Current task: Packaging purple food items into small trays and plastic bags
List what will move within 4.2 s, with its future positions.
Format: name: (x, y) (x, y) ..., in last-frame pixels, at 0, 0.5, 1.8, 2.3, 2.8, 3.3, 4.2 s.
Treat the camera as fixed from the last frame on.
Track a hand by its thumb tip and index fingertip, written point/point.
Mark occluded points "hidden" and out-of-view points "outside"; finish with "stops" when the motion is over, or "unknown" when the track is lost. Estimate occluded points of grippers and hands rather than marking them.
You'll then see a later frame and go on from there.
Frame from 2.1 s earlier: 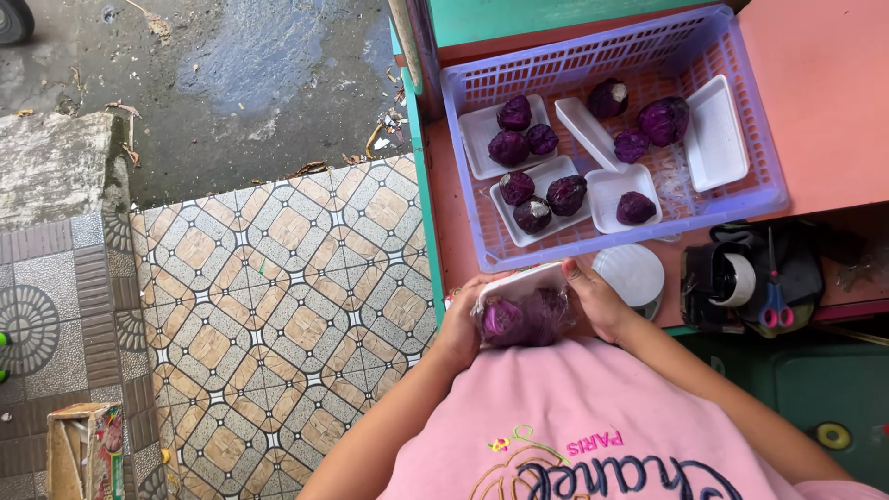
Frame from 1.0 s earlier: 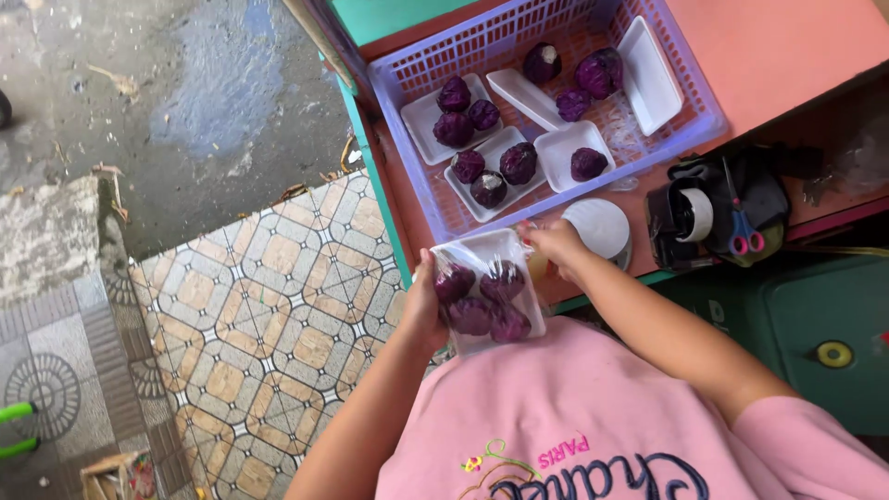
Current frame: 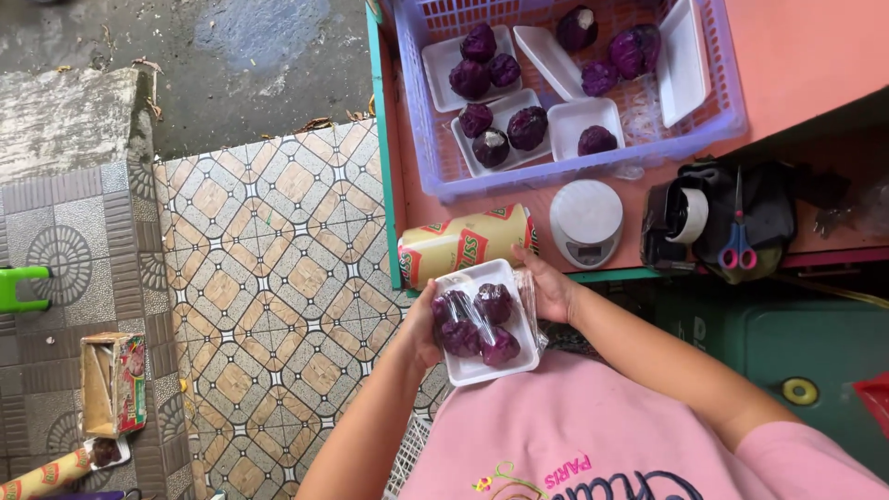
white foam tray of purple cabbages with cling film: (485, 322) (489, 326) (478, 278) (473, 280) (467, 283) (480, 320) (469, 332)
scissors with blue and pink handles: (738, 229) (738, 229) (738, 229) (682, 241) (627, 253) (572, 265) (471, 258)
left hand: (432, 276)/(469, 298) (444, 282)/(477, 305) (446, 254)/(450, 251) unknown
right hand: (509, 245)/(484, 278) (494, 267)/(490, 282) (744, 225)/(762, 201) unknown

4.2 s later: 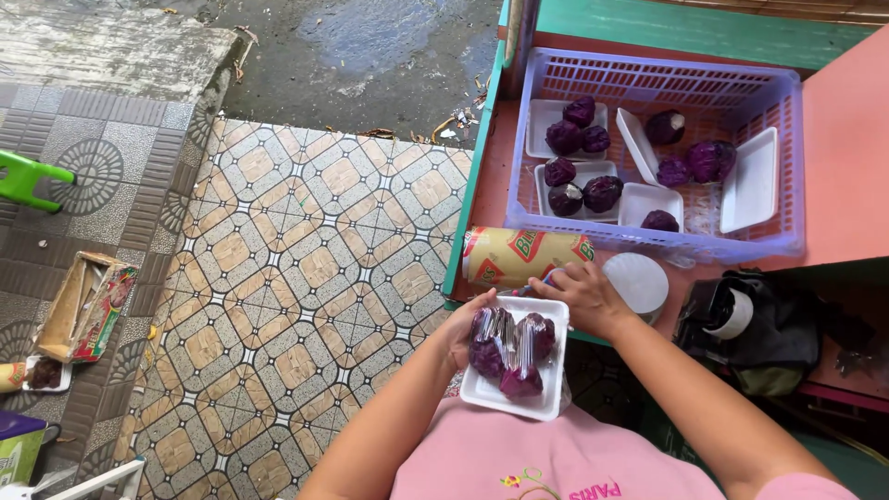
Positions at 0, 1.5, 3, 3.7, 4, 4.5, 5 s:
white foam tray of purple cabbages with cling film: (515, 356) (521, 348) (558, 344) stops
scissors with blue and pink handles: (535, 287) (543, 200) stops
left hand: (496, 291)/(518, 318) (485, 266)/(509, 283) (516, 260)/(536, 274) (505, 265)/(542, 268) (521, 272)/(548, 267) (514, 268)/(549, 275) (514, 268)/(550, 275)
right hand: (545, 301)/(531, 280) (541, 281)/(536, 288) (637, 296)/(631, 313) (642, 302)/(618, 322) (639, 297)/(631, 306) (641, 294)/(629, 311) (637, 293)/(621, 298)

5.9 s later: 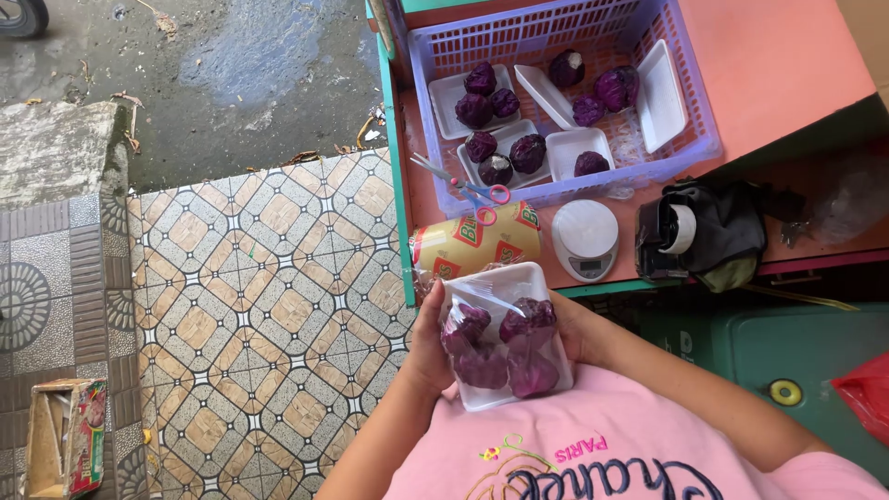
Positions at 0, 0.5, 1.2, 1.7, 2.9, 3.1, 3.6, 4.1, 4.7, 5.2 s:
white foam tray of purple cabbages with cling film: (506, 336) (474, 322) (473, 331) (477, 330) (477, 294) (464, 305) (481, 320) (486, 316) (536, 327) (566, 258)
left hand: (433, 270)/(492, 270) (382, 285)/(441, 268) (384, 299)/(440, 270) (385, 296)/(448, 267) (388, 258)/(454, 241) (389, 241)/(455, 238) (414, 249)/(466, 238) (443, 233)/(493, 252) (519, 209)/(573, 243) (430, 262)/(515, 257)
right hand: (500, 296)/(485, 292) (550, 302)/(538, 316) (534, 309)/(528, 323) (551, 292)/(541, 303) (515, 301)/(506, 304) (496, 257)/(483, 259) (587, 210)/(562, 204) (613, 179)/(559, 168) (559, 223)/(505, 232) (639, 223)/(618, 217)

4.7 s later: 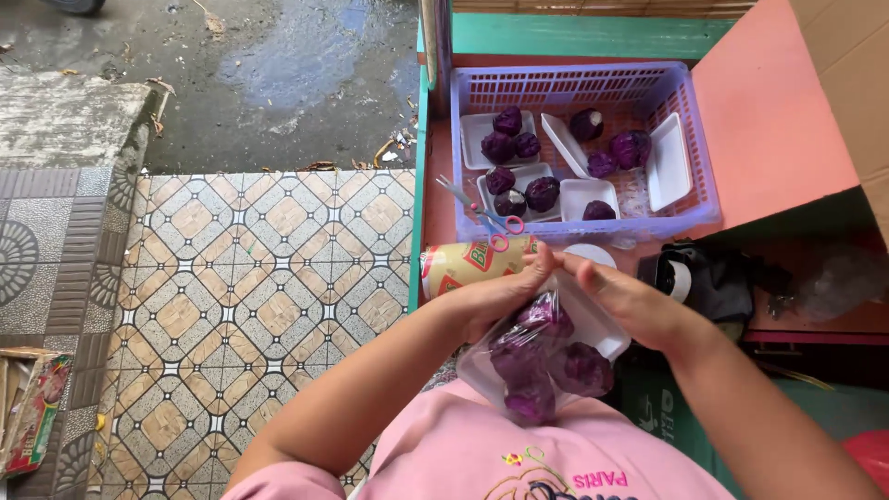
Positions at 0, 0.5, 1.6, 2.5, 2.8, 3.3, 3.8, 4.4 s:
white foam tray of purple cabbages with cling film: (543, 350) (569, 297) (517, 298) (524, 326) (523, 332) (526, 349) (488, 318) (483, 309)
left hand: (543, 240)/(583, 281) (448, 279)/(526, 287) (440, 277)/(505, 263) (456, 289)/(523, 286) (448, 287)/(527, 290) (456, 298)/(521, 298) (406, 282)/(484, 271) (402, 281)/(473, 259)
right hand: (581, 254)/(526, 259) (641, 274)/(622, 266) (577, 250)/(569, 246) (611, 246)/(603, 250) (607, 249)/(600, 255) (531, 297)/(528, 294) (567, 319)/(558, 314) (569, 353)/(572, 358)

